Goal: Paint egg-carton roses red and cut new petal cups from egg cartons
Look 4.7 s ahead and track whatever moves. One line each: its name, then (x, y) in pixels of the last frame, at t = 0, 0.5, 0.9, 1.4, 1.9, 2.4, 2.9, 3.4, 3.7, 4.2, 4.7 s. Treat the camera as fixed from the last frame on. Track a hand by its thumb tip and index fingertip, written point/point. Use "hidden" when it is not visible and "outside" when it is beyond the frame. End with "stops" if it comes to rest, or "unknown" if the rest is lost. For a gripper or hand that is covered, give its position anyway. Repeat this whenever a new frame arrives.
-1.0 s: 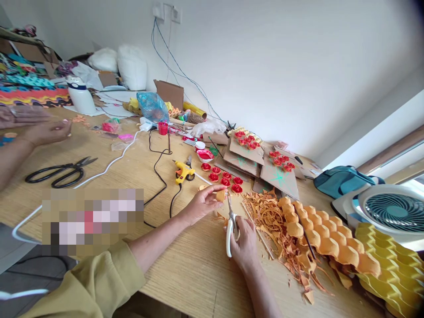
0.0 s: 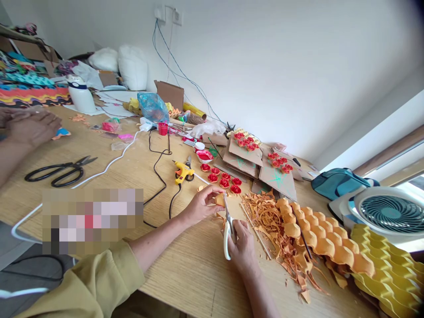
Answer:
white-handled scissors: (228, 226) (232, 226) (237, 225) (235, 225) (231, 224) (230, 225) (232, 226) (240, 223) (237, 224) (242, 221) (240, 218)
orange egg-carton cup: (219, 200) (218, 197) (218, 194) (222, 197) (219, 197) (219, 199) (219, 196) (218, 194) (218, 196) (211, 186) (209, 183)
left hand: (229, 211)/(225, 194) (226, 206)/(224, 191) (215, 190)/(223, 186) (218, 194)/(223, 188) (226, 207)/(224, 192) (227, 209)/(223, 195) (226, 206)/(223, 191) (214, 190)/(223, 188) (215, 191)/(222, 188) (213, 189)/(213, 180) (212, 186)/(211, 178)
right hand: (225, 227)/(231, 240) (227, 226)/(229, 236) (231, 225)/(231, 230) (229, 227)/(232, 235) (229, 226)/(233, 233) (229, 227)/(233, 238) (229, 226)/(233, 239) (233, 223)/(233, 230) (231, 224)/(231, 231) (238, 225)/(242, 233) unknown

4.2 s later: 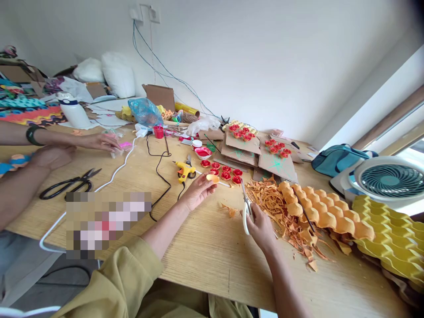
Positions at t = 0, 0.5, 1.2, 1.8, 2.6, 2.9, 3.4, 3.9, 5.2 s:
white-handled scissors: (246, 208) (244, 206) (241, 203) (237, 204) (247, 201) (240, 206) (232, 210) (234, 208) (240, 206)
orange egg-carton cup: (213, 179) (211, 177) (219, 186) (220, 191) (225, 195) (222, 190) (220, 189) (224, 191) (225, 189)
left hand: (215, 181)/(214, 174) (213, 179)/(212, 172) (225, 194)/(223, 179) (228, 197)/(225, 188) (231, 204)/(230, 190) (229, 199)/(227, 186) (228, 196)/(224, 182) (230, 200)/(227, 183) (229, 198)/(226, 184)

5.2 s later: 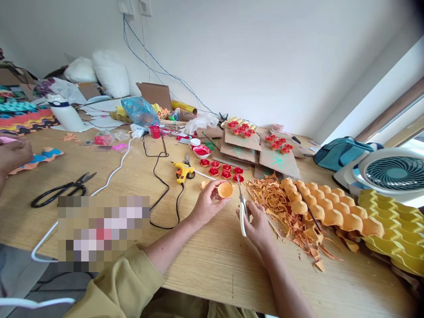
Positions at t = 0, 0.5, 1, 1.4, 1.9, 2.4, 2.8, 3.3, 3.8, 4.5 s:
orange egg-carton cup: (225, 190) (225, 191) (225, 192) (225, 192) (227, 191) (214, 178) (198, 176) (216, 192) (221, 200) (222, 202)
left hand: (230, 199)/(227, 184) (230, 200)/(228, 184) (230, 200)/(229, 185) (230, 200)/(228, 185) (229, 200)/(227, 184) (216, 185)/(213, 171) (199, 181)/(198, 170) (215, 198)/(218, 188) (222, 206)/(223, 196) (221, 207)/(225, 200)

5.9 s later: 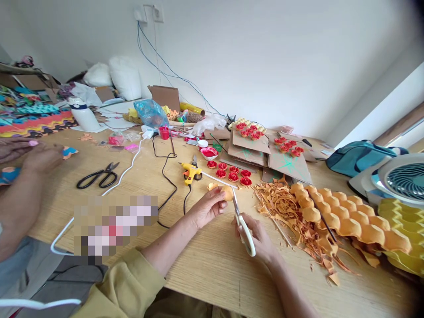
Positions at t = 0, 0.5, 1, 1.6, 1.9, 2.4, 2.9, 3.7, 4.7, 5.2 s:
left hand: (228, 194)/(224, 193) (235, 201)/(233, 196) (235, 200)/(234, 193) (235, 203)/(237, 191) (234, 202)/(238, 189) (232, 203)/(237, 187) (232, 200)/(233, 183) (235, 203)/(239, 188) (232, 198)/(233, 187) (233, 201)/(236, 188)

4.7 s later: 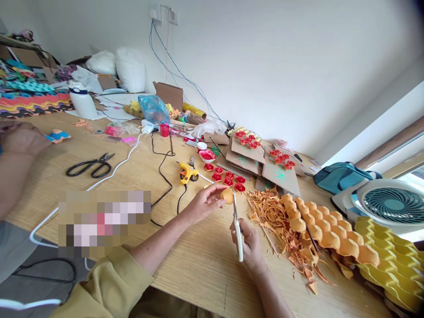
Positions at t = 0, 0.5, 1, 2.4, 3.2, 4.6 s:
white-handled scissors: (237, 225) (237, 224) (238, 222) (237, 224) (235, 225) (247, 218)
right hand: (231, 229)/(232, 237) (232, 228)/(232, 235) (232, 225)/(231, 232) (231, 227)/(231, 236) (229, 228)/(228, 233) (240, 221)/(237, 229)

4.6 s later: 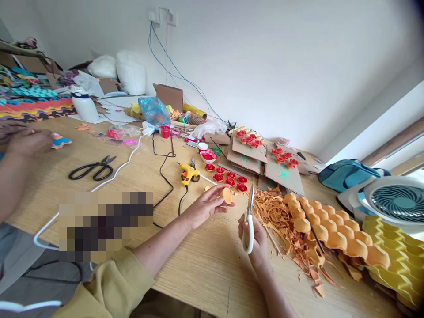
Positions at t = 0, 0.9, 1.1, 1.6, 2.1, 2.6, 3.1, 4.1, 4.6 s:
white-handled scissors: (250, 219) (245, 223) (244, 223) (244, 221) (242, 222) (243, 223) (240, 220) stops
orange egg-carton cup: (227, 195) (193, 211) (193, 211) (193, 211) (196, 212) (218, 199) (217, 202) (209, 201) (205, 203)
left hand: (228, 199)/(230, 188) (146, 216)/(145, 197) (147, 219)/(144, 200) (165, 214)/(166, 193) (195, 218)/(200, 204) (220, 204)/(227, 193) (219, 211)/(223, 195) (212, 208)/(212, 196) (207, 211)/(202, 199)
right hand: (243, 222)/(240, 230) (240, 228)/(239, 231) (239, 228)/(238, 231) (239, 227)/(240, 234) (237, 228)/(238, 235) (237, 227)/(242, 238) (235, 224)/(240, 236) stops

